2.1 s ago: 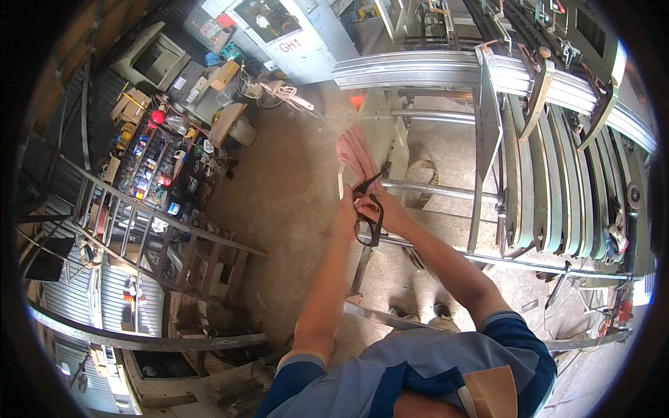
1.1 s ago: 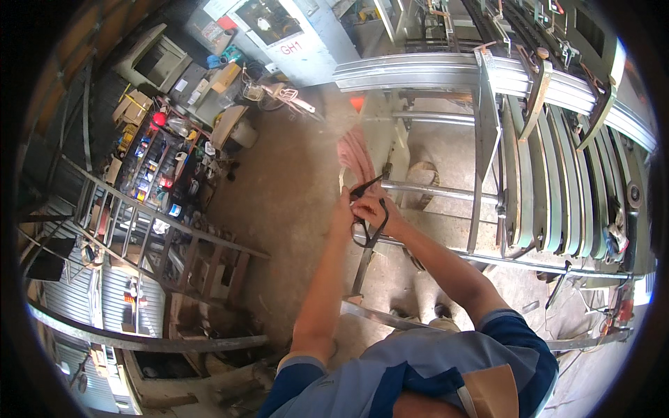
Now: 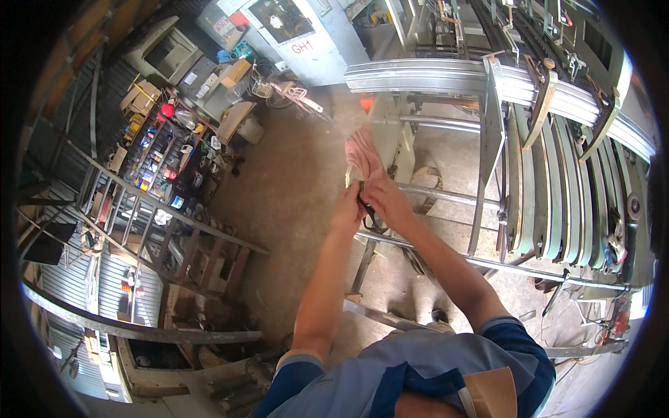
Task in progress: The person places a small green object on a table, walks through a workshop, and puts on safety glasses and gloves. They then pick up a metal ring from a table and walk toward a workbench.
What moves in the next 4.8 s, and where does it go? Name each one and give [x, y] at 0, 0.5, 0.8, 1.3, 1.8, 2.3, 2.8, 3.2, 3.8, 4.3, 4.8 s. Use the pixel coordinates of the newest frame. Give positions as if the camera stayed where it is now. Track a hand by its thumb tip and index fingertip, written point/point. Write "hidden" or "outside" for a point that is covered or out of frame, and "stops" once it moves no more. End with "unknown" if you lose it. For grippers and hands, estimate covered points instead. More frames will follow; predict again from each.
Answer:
black-framed safety glasses: [368, 212] [374, 210] [366, 205] [341, 189] [347, 185] [346, 182] [335, 181] [328, 180] [358, 175] [382, 186] [362, 196]
left hand: [354, 183]/[366, 185] [354, 181]/[365, 185] [351, 181]/[361, 186] [309, 169]/[327, 169] [315, 162]/[340, 155] [311, 162]/[336, 153] [304, 165]/[329, 154] [291, 162]/[315, 153] [347, 152]/[354, 169] [383, 183]/[359, 161] [338, 192]/[350, 177]
right hand: [369, 196]/[366, 189] [368, 199]/[366, 192] [365, 197]/[362, 190] [384, 194]/[384, 188] [360, 200]/[359, 193] [358, 190]/[357, 185] [354, 194]/[353, 189] [372, 191]/[370, 184] [363, 193]/[356, 191] [375, 191]/[367, 182] [364, 204]/[357, 195]

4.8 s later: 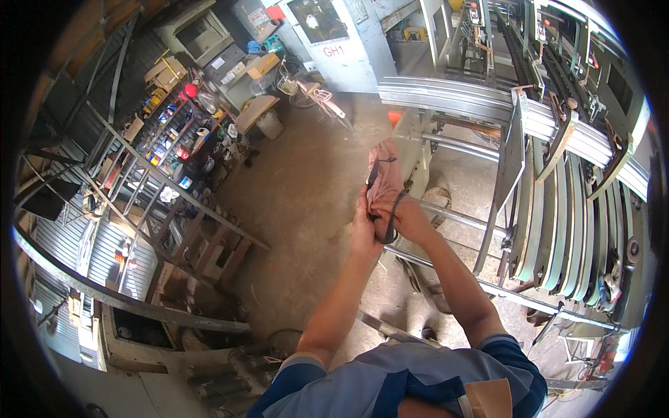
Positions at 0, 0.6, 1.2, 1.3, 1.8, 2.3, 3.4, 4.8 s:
black-framed safety glasses: [380, 204] [377, 199] [376, 203] [370, 202] [374, 207] [364, 209] [384, 213] [359, 212]
pink cloth rag: [385, 173] [385, 160] [384, 157] [385, 159] [386, 163] [386, 166] [384, 162] [387, 172]
left hand: [358, 196]/[371, 184] [361, 189]/[376, 183] [355, 187]/[372, 183] [356, 188]/[373, 183] [354, 192]/[369, 187] [345, 193]/[359, 184] [369, 195]/[385, 196] [345, 197]/[358, 194]
right hand: [382, 212]/[376, 202] [379, 195]/[372, 185] [378, 194]/[370, 186] [374, 202]/[365, 195] [374, 191]/[369, 185] [380, 198]/[375, 192] [380, 186]/[386, 180] [404, 188]/[399, 190]

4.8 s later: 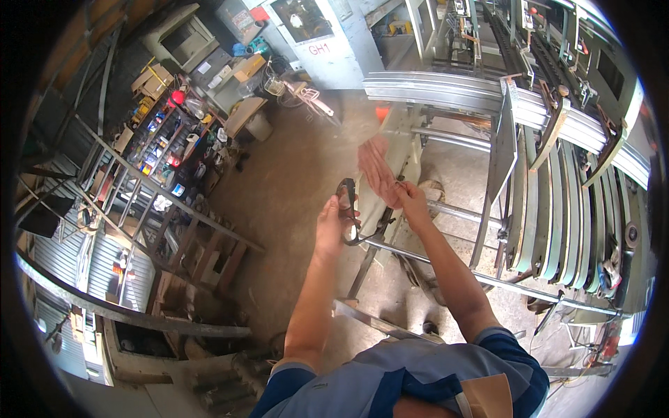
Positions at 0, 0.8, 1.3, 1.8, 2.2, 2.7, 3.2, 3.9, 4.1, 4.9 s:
black-framed safety glasses: [350, 211] [373, 189] [315, 189] [335, 191] [335, 203] [348, 223] [385, 259] [453, 385] [480, 416] hidden
left hand: [335, 198]/[348, 193] [364, 196]/[362, 184] [295, 175]/[302, 174] [317, 183]/[331, 184] [328, 197]/[336, 196] [333, 203]/[351, 198] [367, 238]/[383, 238] [441, 386]/[465, 368] outside/[507, 413] unknown
right hand: [395, 185]/[390, 187] [380, 194]/[376, 194] [394, 198]/[391, 194] [389, 186]/[385, 186] [386, 221]/[385, 215] [378, 225]/[380, 205] [397, 225]/[397, 215] [499, 325]/[491, 316] [529, 372]/[524, 363] unknown

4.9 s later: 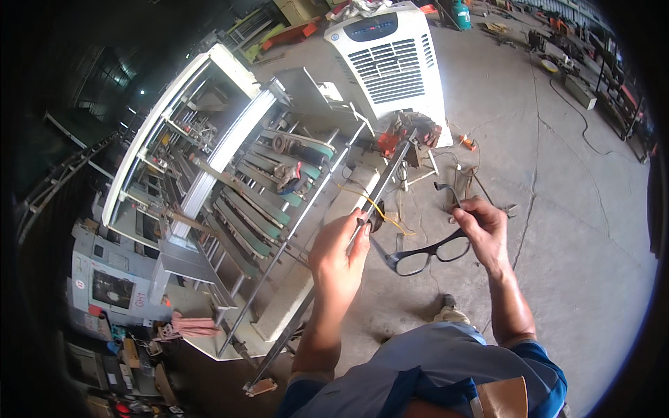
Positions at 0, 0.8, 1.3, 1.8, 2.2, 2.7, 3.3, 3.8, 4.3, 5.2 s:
black-framed safety glasses: [430, 252] [447, 207] [422, 223] [406, 257] [402, 241] [429, 236] [495, 248] [540, 258] [533, 246] [534, 253]
left hand: [364, 231]/[357, 215] [363, 154]/[380, 148] [361, 176]/[354, 162] [379, 209]/[376, 187] [384, 220]/[383, 208] [393, 256]/[382, 259] [444, 277]/[448, 300] [503, 267]/[513, 236] [491, 261]/[490, 238] [492, 257]/[490, 239]
right hand: [456, 213]/[455, 209] [460, 207]/[477, 197] [441, 220]/[456, 212] [452, 203]/[459, 179] [475, 206]/[466, 203] [486, 367]/[501, 272] [516, 279]/[545, 265] [565, 288]/[582, 282] [573, 259]/[579, 244] [577, 265]/[576, 265]

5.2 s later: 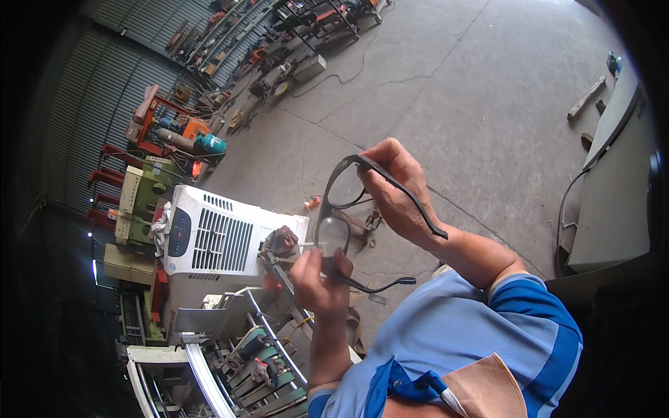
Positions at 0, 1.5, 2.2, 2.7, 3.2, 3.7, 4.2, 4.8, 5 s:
black-framed safety glasses: [338, 211] [337, 213] [336, 245] [337, 263] [336, 270] [342, 265] [346, 261] [350, 260] [353, 260]
left hand: [340, 249]/[314, 252] [336, 249]/[316, 248] [351, 264]/[365, 261] [357, 276]/[368, 277] [360, 274]/[370, 276] [366, 272]/[376, 275] [369, 272]/[378, 274] stops
right hand: [358, 164]/[362, 163] [361, 178]/[357, 168] [336, 221]/[320, 204] [329, 242]/[312, 229] [325, 254]/[308, 242] [331, 246]/[317, 237] [340, 239]/[320, 225] [343, 226]/[333, 234] [356, 201]/[339, 230]

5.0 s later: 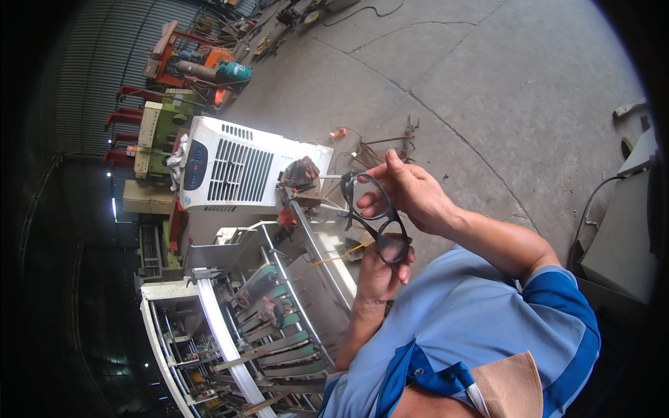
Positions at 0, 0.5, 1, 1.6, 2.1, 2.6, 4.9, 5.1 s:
black-framed safety glasses: [377, 218] [379, 214] [374, 187] [399, 212] [372, 228] [272, 373] hidden hidden
left hand: [392, 240]/[406, 238] [390, 237]/[404, 239] [390, 235]/[402, 235] [388, 236]/[391, 242] [343, 243]/[339, 248] outside/[268, 392] outside outside/[263, 412]
right hand: [390, 151]/[365, 182] [382, 152]/[365, 133] [347, 260]/[316, 209] [358, 128]/[352, 108] [385, 199]/[384, 184] [296, 394]/[300, 342] [272, 415]/[243, 349] [320, 251]/[307, 231]

